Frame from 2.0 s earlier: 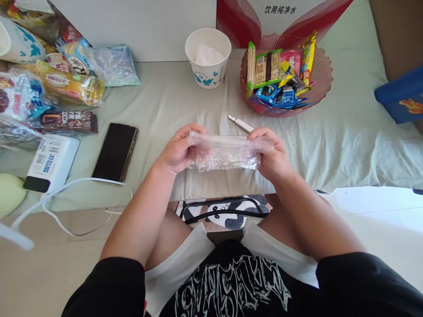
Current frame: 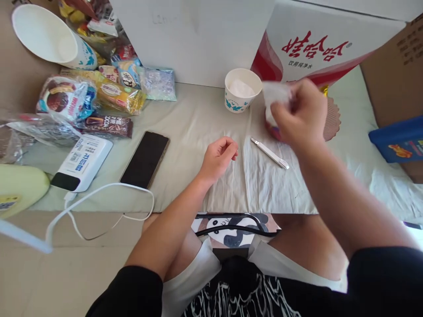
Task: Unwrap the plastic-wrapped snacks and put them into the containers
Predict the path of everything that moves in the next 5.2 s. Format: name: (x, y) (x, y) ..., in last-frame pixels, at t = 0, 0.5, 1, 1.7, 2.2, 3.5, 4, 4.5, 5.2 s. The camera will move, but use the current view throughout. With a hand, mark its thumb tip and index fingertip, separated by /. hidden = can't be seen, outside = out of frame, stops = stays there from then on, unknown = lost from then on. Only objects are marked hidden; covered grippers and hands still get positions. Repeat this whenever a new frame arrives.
green and blue snack packets: (159, 84) (159, 84) (159, 84) (165, 86) (252, 147) (249, 148) (226, 138) (234, 140) (229, 134)
clear plastic wrap: (157, 83) (157, 83) (157, 83) (163, 87) (253, 148) (251, 148) (229, 138) (235, 140) (232, 133)
white utility knife: (270, 154) (270, 154) (270, 154) (270, 154) (270, 154) (270, 154) (267, 150) (255, 155) (268, 150)
left hand: (239, 144)/(235, 152) (229, 147)/(226, 157) (222, 145)/(219, 158) (221, 156)/(220, 161) (254, 160)/(248, 147) (244, 157)/(239, 139) (223, 148)/(220, 127) (234, 153)/(223, 130) (230, 142)/(212, 126)

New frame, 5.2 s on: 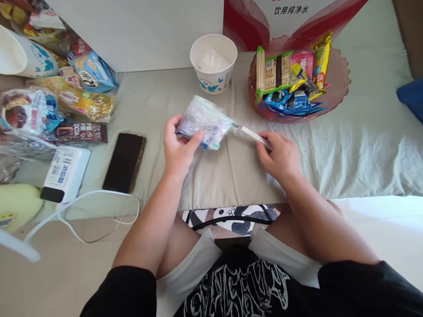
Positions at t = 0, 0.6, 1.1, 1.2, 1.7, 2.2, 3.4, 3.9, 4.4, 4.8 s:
green and blue snack packets: (206, 123) (225, 149) (229, 150) (230, 151) (226, 155) (226, 155) (224, 152) (231, 173) (255, 140) (269, 120)
clear plastic wrap: (207, 122) (222, 146) (240, 154) (241, 153) (222, 172) (226, 182) (219, 178) (217, 159) (226, 164) (223, 157)
left hand: (203, 133)/(185, 117) (214, 140)/(206, 132) (189, 145)/(185, 125) (194, 148)/(195, 134) (186, 155)/(184, 158) (204, 165)/(204, 149) (195, 135)/(188, 143) (183, 127)/(178, 137) (193, 131)/(189, 135) (194, 132)/(191, 136)
right hand: (258, 142)/(254, 138) (241, 160)/(234, 142) (292, 144)/(286, 138) (284, 153)/(279, 142) (246, 187)/(244, 190) (256, 161)/(248, 141) (227, 167)/(234, 135) (237, 184)/(245, 166) unknown

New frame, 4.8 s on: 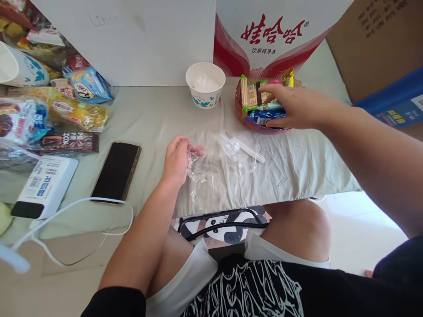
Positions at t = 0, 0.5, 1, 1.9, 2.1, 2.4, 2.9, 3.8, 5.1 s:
green and blue snack packets: (254, 131) (265, 115) (277, 118) stops
clear plastic wrap: (217, 163) (210, 138) (202, 145) (217, 154) (219, 169) (224, 169) (221, 168) (226, 166) (225, 165)
left hand: (191, 141)/(187, 145) (189, 141)/(188, 146) (188, 137)/(188, 146) (159, 124)/(191, 145) (205, 159)/(207, 159) (192, 154)/(193, 156) (184, 146)/(181, 149) (173, 133)/(176, 142) (174, 140)/(171, 141)
right hand: (267, 127)/(260, 92) (257, 123)/(255, 119) (255, 152)/(263, 113) (269, 131)/(269, 131) (254, 139)/(255, 139) (265, 133)/(267, 132) (249, 149)/(259, 140) (263, 140)/(269, 144) (266, 139)/(268, 140)

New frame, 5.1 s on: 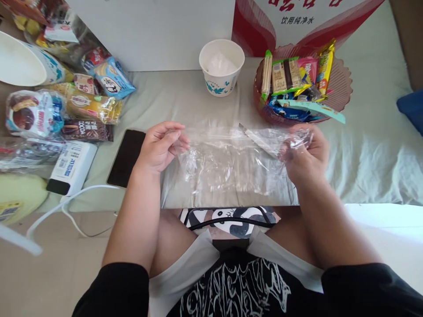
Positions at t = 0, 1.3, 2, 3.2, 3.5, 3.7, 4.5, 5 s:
clear plastic wrap: (235, 160) (236, 155) (236, 158) (222, 174) (232, 144) (231, 134) (228, 171) (226, 168)
left hand: (182, 130)/(180, 130) (183, 137)/(181, 136) (177, 134)/(172, 138) (204, 151)/(210, 127) (181, 117)/(202, 115) (221, 145)/(221, 130) (217, 160)/(217, 155) (211, 141)/(206, 151)
right hand: (286, 133)/(289, 134) (288, 130)/(294, 129) (292, 130)/(296, 131) (233, 177)/(229, 144) (239, 152)/(250, 131) (243, 146)/(256, 128) (248, 155)/(247, 153) (237, 162)/(246, 142)

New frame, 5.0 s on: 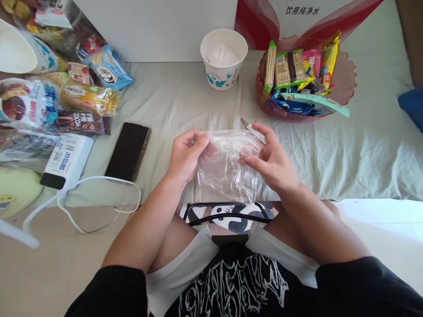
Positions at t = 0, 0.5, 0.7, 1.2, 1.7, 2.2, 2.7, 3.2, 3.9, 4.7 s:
clear plastic wrap: (228, 162) (232, 148) (240, 154) (233, 144) (241, 142) (234, 153) hidden hidden hidden hidden
plastic-wrapped yellow snack: (89, 97) (89, 97) (89, 97) (89, 97) (89, 97) (89, 97) (89, 97) (89, 97) (106, 91) (238, 125)
left hand: (213, 134)/(207, 144) (224, 148)/(223, 143) (218, 146)/(217, 142) (218, 149)/(214, 133) (238, 157)/(238, 143) (235, 145)/(221, 156) (205, 130)/(206, 132) (203, 138)/(204, 146) (204, 147)/(207, 152) (240, 158)/(235, 130)
right hand: (239, 155)/(248, 136) (240, 149)/(247, 148) (256, 140)/(257, 144) (246, 148)/(255, 135) (236, 160)/(242, 161) (231, 157)/(238, 149) (221, 55)/(217, 54) (180, 31)/(184, 24) (114, 92)/(121, 76) (255, 140)/(248, 137)

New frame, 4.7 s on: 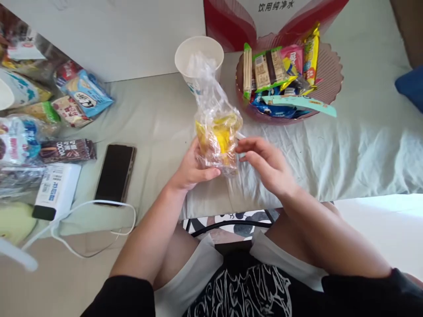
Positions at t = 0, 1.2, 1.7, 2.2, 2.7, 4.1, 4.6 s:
white utility knife: (251, 146) (251, 146) (251, 146) (251, 146) (245, 141) (240, 142) (241, 144)
plastic-wrapped yellow snack: (217, 141) (223, 151) (217, 152) (215, 150) (182, 133) (215, 157) (214, 158)
left hand: (222, 175)/(218, 143) (222, 172)/(220, 144) (214, 157)/(214, 149) (213, 159)/(192, 128) (178, 143)/(168, 131) (206, 162)/(195, 149) (177, 140)/(173, 139)
right hand: (237, 155)/(232, 149) (225, 167)/(214, 163) (219, 173)/(217, 155) (225, 161)/(224, 150) (251, 147)/(250, 138) (246, 147)/(240, 138) (257, 151)/(247, 153)

